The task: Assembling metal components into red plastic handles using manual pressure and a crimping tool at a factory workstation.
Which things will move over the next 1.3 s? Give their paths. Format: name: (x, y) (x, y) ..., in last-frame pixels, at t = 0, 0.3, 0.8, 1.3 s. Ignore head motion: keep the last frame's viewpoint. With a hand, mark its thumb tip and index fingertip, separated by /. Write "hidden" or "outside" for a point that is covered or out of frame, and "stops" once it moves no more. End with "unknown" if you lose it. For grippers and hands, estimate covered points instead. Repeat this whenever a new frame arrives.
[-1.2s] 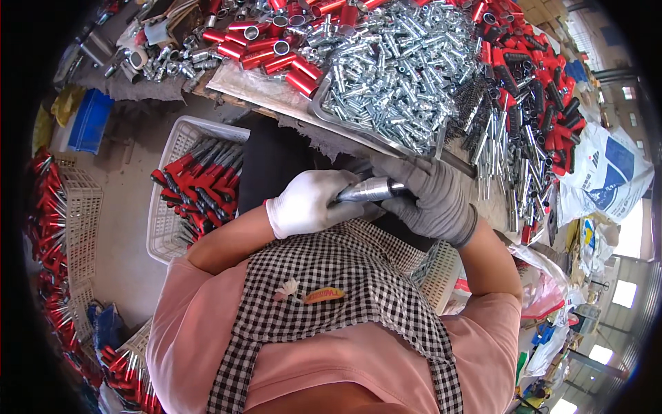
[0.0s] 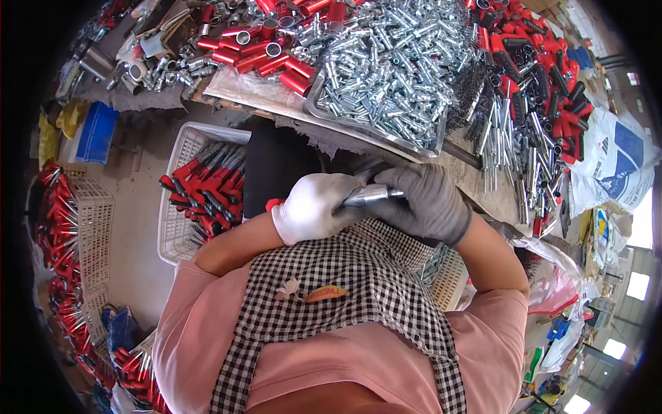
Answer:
red-handled metal tool assembly: (350, 198) (351, 194) (350, 195) (338, 179)
left hand: (357, 216)/(361, 187) (359, 210)/(360, 184) (357, 210)/(357, 185) (310, 151)/(323, 152)
right hand: (375, 209)/(379, 184) (375, 202)/(393, 175) (371, 209)/(371, 182) (379, 223)/(378, 181)

